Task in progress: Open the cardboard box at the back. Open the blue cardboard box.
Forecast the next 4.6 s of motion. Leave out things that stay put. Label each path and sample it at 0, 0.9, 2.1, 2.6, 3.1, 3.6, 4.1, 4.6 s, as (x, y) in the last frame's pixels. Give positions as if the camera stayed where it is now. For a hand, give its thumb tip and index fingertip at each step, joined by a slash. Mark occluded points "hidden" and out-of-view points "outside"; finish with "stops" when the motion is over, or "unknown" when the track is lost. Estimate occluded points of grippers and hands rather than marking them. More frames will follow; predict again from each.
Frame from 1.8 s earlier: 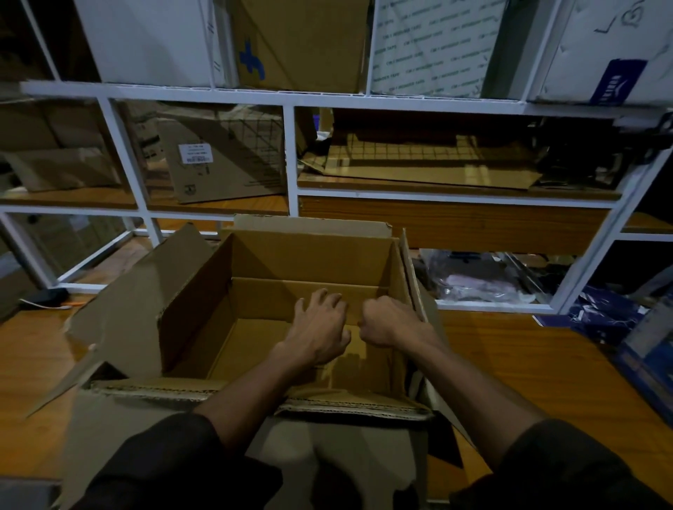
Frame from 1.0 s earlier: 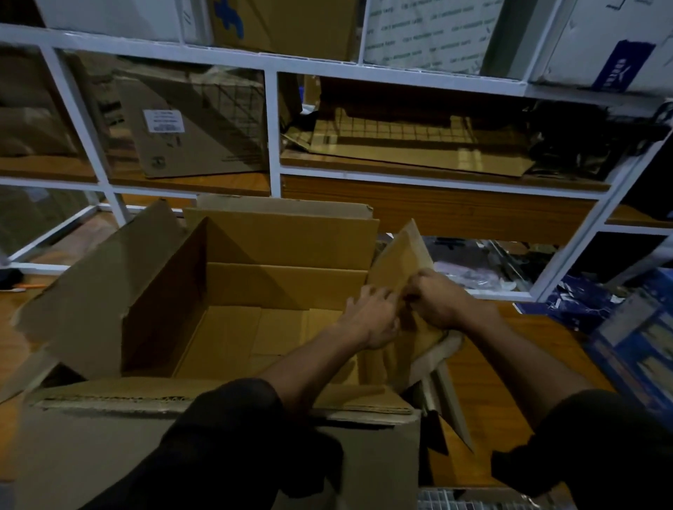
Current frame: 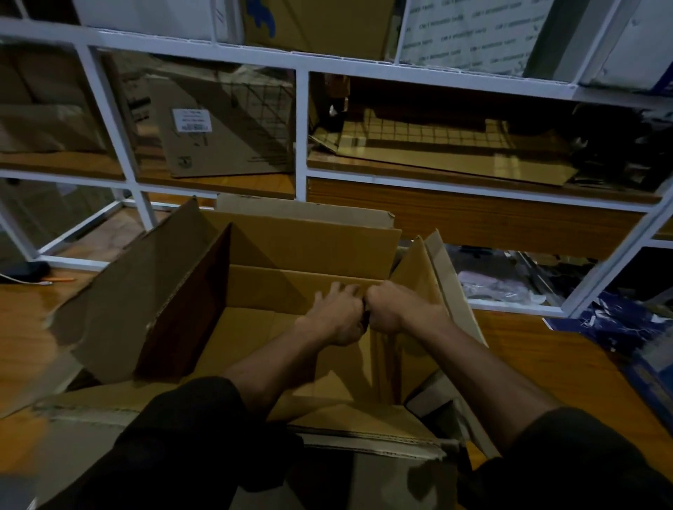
open brown cardboard box: (284, 321) (344, 298) stops
blue printed cardboard box: (654, 368) (654, 368) (654, 368) (654, 368) (654, 368) outside outside outside
left hand: (359, 327)/(359, 306) (328, 311)/(326, 287) (592, 344)/(595, 296) outside outside outside outside outside
right hand: (369, 316)/(370, 317) (331, 306)/(333, 292) (597, 316)/(587, 303) outside outside outside outside outside

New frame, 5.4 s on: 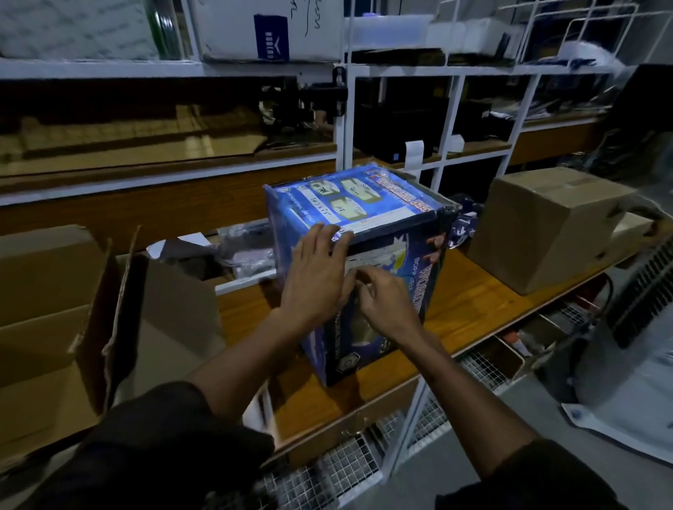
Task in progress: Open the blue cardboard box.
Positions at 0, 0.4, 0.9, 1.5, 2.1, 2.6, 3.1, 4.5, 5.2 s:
blue printed cardboard box: (363, 268) (353, 265) (343, 264) (356, 247) (341, 285) (344, 286) (346, 288) (356, 302) (362, 311)
left hand: (354, 270)/(345, 235) (339, 252)/(312, 243) (334, 262)/(321, 226) (321, 268)/(315, 245) (271, 256)/(259, 251) (292, 260)/(286, 252) (294, 265)/(291, 250) (317, 297)/(297, 287) (311, 308)/(296, 293)
right hand: (358, 281)/(351, 272) (403, 229)/(416, 233) (396, 209)/(415, 211) (380, 202)/(402, 192) (335, 251)/(343, 264) (328, 253)/(334, 254) (324, 260)/(334, 260) (351, 289)/(358, 295) (362, 297)/(366, 301)

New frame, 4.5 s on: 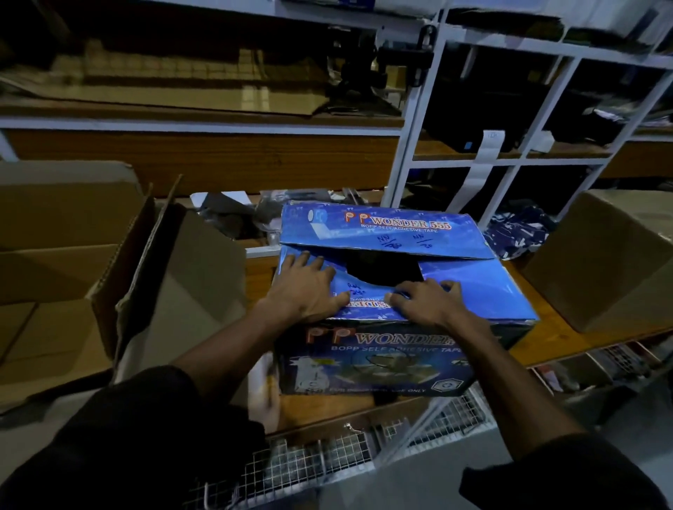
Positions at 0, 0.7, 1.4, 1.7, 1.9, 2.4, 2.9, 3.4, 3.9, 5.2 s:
blue printed cardboard box: (389, 300) (400, 316) (395, 304) (389, 288) (386, 288) (388, 300) (401, 299) (396, 303) (386, 305) (397, 287)
left hand: (350, 291)/(330, 273) (341, 302)/(327, 281) (348, 258)/(336, 215) (348, 229)/(340, 187) (349, 229)/(344, 200) (345, 221)/(343, 220) (351, 223)/(351, 213) (413, 251)/(413, 253) (485, 311)/(483, 293) (461, 276)/(455, 272)
right hand: (389, 290)/(394, 297) (400, 304)/(403, 306) (381, 279)/(387, 251) (380, 240)/(389, 214) (383, 237)/(388, 221) (392, 237)/(387, 222) (366, 256)/(371, 247) (415, 257)/(428, 228) (491, 290)/(505, 286) (494, 264)/(490, 252)

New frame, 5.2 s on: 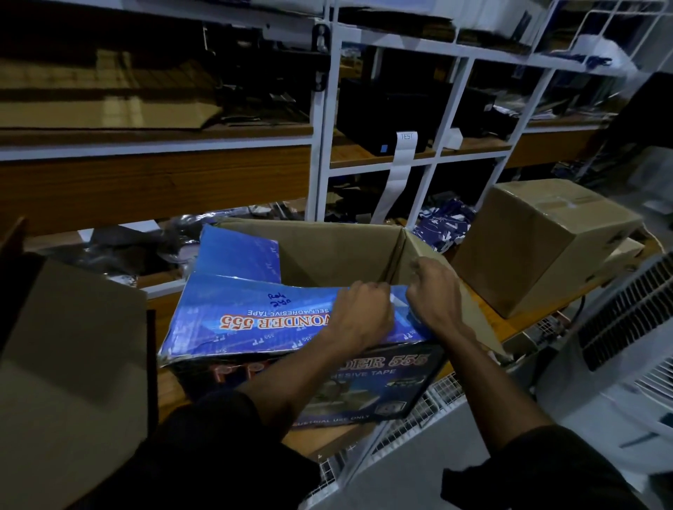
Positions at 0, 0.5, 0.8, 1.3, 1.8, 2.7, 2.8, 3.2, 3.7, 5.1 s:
blue printed cardboard box: (321, 321) (317, 325) (323, 341) (328, 357) (337, 354) (350, 360) (348, 361) (346, 356) (357, 349) (291, 342)
left hand: (385, 300)/(379, 295) (312, 246)/(304, 247) (326, 240)/(321, 233) (345, 375)/(336, 351) (351, 372)/(347, 357) (322, 371)/(328, 365) (318, 366)/(323, 350) (224, 333)/(212, 313) (210, 334)/(217, 317) (230, 334)/(235, 314)
right hand: (417, 281)/(413, 267) (345, 241)/(347, 249) (351, 238)/(340, 242) (358, 386)/(352, 354) (378, 379)/(371, 370) (323, 279)/(315, 277) (305, 283)/(281, 282) (265, 319)/(258, 327) (251, 340)/(262, 349) (230, 330)/(253, 344)

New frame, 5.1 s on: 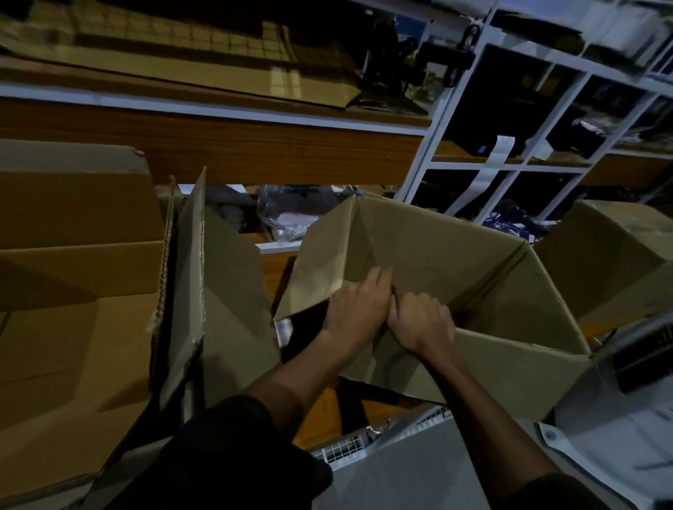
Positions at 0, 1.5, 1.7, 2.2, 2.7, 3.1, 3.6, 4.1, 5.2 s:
blue printed cardboard box: (442, 310) (563, 319) (650, 267) (672, 164) (555, 26) hidden hidden hidden hidden
left hand: (383, 295)/(387, 279) (460, 349)/(531, 271) (498, 303)/(646, 202) (466, 239)/outside unknown
right hand: (388, 291)/(396, 307) (603, 360)/(624, 337) (667, 312)/outside outside outside unknown

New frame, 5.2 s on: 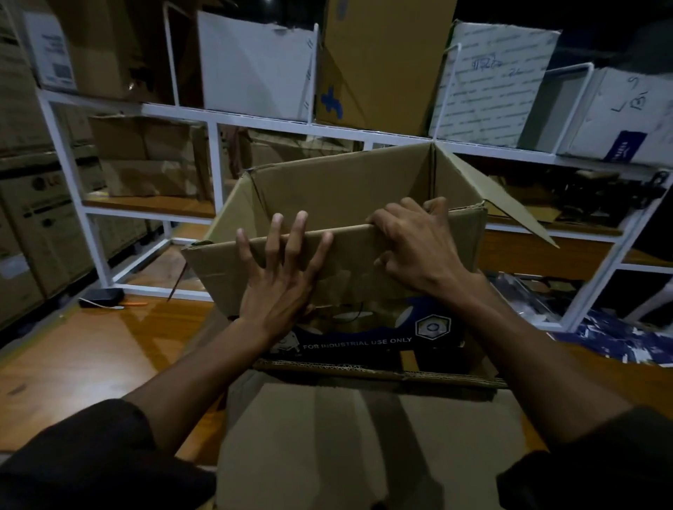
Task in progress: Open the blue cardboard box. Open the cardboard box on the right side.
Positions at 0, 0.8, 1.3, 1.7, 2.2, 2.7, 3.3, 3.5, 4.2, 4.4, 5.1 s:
blue printed cardboard box: (352, 258) (354, 282) (355, 295) (356, 316) (358, 321) (358, 322) (348, 313) (348, 313) (348, 313) (348, 313) hidden
left hand: (321, 305)/(321, 227) (343, 333)/(351, 246) (350, 361)/(358, 276) (378, 359)/(378, 305) (379, 346)/(376, 321) (381, 350)/(376, 326) (423, 357)/(422, 326) (480, 359)/(475, 320) outside outside outside
right hand: (379, 253)/(371, 221) (396, 275)/(396, 241) (388, 286)/(391, 277) (391, 323)/(392, 317) (390, 333)/(392, 328) (392, 338)/(390, 334) (425, 353)/(421, 333) (474, 347)/(472, 324) outside outside outside

